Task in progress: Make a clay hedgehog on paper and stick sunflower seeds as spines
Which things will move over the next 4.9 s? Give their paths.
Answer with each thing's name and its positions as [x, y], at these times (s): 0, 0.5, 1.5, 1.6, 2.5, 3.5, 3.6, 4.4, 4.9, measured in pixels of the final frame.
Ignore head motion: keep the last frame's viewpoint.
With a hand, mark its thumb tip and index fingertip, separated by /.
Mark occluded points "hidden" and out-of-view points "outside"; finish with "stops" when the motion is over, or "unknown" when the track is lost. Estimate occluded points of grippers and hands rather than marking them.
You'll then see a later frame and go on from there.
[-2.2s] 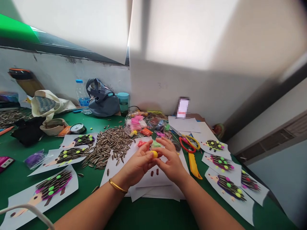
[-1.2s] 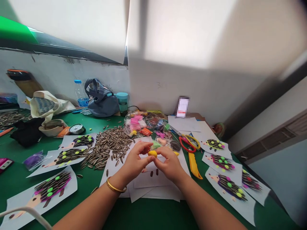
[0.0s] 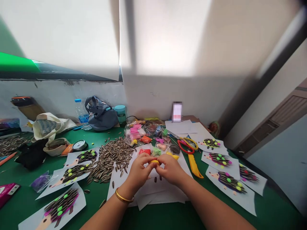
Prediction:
right hand: [155, 165]/[156, 169] [156, 162]/[154, 166] [159, 162]/[155, 161] [158, 163]/[155, 162] [156, 166]/[154, 166] [158, 167]/[155, 167] [156, 168]/[153, 166] [159, 165]/[159, 166] [157, 166]/[158, 169]

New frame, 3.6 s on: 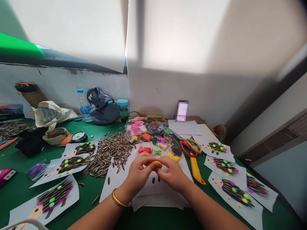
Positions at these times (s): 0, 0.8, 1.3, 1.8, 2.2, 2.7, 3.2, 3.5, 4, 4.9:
yellow clay piece: [157, 164] [155, 161] [156, 164] [154, 162] [156, 163] [154, 164] [154, 161] [154, 158] [154, 160] [157, 161]
left hand: [158, 162]/[160, 162] [156, 160]/[157, 156] [156, 160]/[156, 162] [156, 159]/[156, 158] [155, 159]/[155, 153] [157, 161]/[156, 161] [158, 162]/[156, 157] [158, 161]/[156, 157] [158, 160]/[156, 160] [157, 160]/[155, 161]
right hand: [155, 168]/[152, 165] [158, 165]/[158, 167] [156, 166]/[157, 169] [156, 164]/[158, 168] [156, 164]/[158, 168] [157, 165]/[158, 169] [158, 162]/[158, 165] [159, 159]/[158, 161] [158, 161]/[157, 152] [156, 163]/[157, 158]

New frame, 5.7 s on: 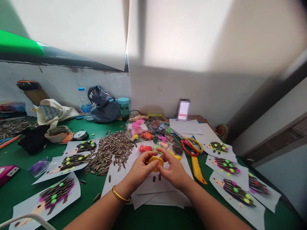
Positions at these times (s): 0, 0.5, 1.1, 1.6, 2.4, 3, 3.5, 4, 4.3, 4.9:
left hand: [159, 161]/[158, 156] [157, 158]/[156, 157] [154, 156]/[155, 153] [157, 158]/[157, 158] [156, 157]/[155, 154] [158, 161]/[159, 160] [156, 157]/[157, 157] [155, 156]/[157, 157] [157, 158]/[155, 160] [155, 159]/[157, 153]
right hand: [159, 166]/[155, 150] [160, 162]/[158, 148] [159, 161]/[158, 153] [161, 160]/[160, 158] [160, 160]/[159, 158] [161, 161]/[160, 162] [161, 158]/[160, 161] [161, 157]/[161, 160] [161, 156]/[159, 157] [160, 158]/[159, 160]

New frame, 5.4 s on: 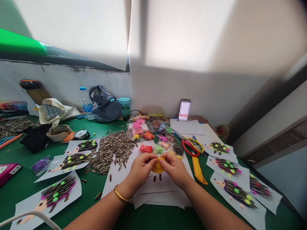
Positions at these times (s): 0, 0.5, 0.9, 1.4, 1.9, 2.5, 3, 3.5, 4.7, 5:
yellow clay piece: [158, 165] [158, 160] [157, 162] [157, 160] [156, 158] [154, 158] [157, 164] [155, 169] stops
left hand: [156, 160]/[159, 158] [159, 160]/[156, 154] [159, 159]/[155, 160] [154, 154]/[155, 152] [157, 159]/[154, 157] [155, 155]/[149, 147] [157, 162]/[154, 153] [150, 165]/[153, 160] [150, 166]/[154, 165] [149, 161]/[153, 158]
right hand: [159, 159]/[159, 161] [160, 159]/[160, 158] [159, 161]/[158, 159] [160, 158]/[160, 156] [157, 161]/[159, 156] [162, 164]/[157, 149] [159, 161]/[159, 158] [159, 164]/[158, 162] [165, 161]/[159, 159] [165, 160]/[160, 159]

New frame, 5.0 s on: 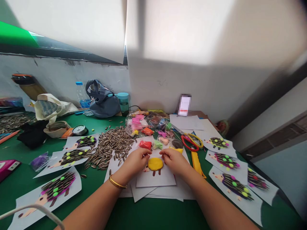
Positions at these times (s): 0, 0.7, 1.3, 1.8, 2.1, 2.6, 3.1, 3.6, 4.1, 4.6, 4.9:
yellow clay piece: [155, 164] [155, 164] [155, 164] [154, 156] [153, 151] [160, 138] [160, 144] [158, 145] stops
small white paper with hedgehog face and legs: [155, 171] [155, 171] [155, 171] [153, 162] [153, 157] [157, 145] [157, 149] [155, 150] stops
left hand: [148, 156]/[152, 154] [146, 159]/[149, 159] [144, 160]/[145, 158] [144, 148]/[141, 151] [146, 143]/[140, 145] [148, 147]/[146, 148] [152, 149]/[153, 146] [152, 148]/[152, 142] [151, 147]/[150, 142] stops
right hand: [164, 155]/[159, 154] [159, 163]/[150, 159] [166, 154]/[160, 153] [164, 149]/[162, 151] [163, 149]/[161, 152] [169, 142]/[171, 147] [165, 145]/[161, 144] [162, 149]/[159, 145] [158, 152]/[156, 149] [157, 153]/[156, 150] [159, 151]/[157, 149]

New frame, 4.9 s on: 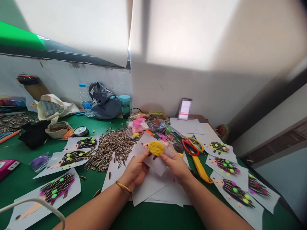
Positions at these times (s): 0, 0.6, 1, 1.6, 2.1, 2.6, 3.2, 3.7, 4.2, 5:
yellow clay piece: [156, 148] [156, 148] [158, 149] [156, 150] [156, 150] [156, 150] [156, 155] [155, 159] [153, 166] [153, 166]
small white paper with hedgehog face and legs: [155, 153] [155, 154] [156, 154] [154, 155] [154, 155] [154, 156] [153, 161] [153, 165] [154, 173] [154, 175]
left hand: [151, 149]/[150, 143] [151, 150]/[149, 143] [151, 150]/[151, 144] [153, 152]/[150, 143] [151, 150]/[150, 143] [151, 149]/[150, 144] [146, 147]/[147, 147] [151, 155]/[150, 148] [150, 162]/[149, 161] [145, 161]/[147, 161]
right hand: [160, 154]/[157, 153] [160, 154]/[157, 153] [159, 155]/[157, 151] [157, 156]/[156, 153] [157, 157]/[156, 153] [157, 157]/[157, 153] [160, 162]/[158, 159] [159, 164]/[157, 161] [162, 158]/[160, 151] [154, 174]/[147, 175]

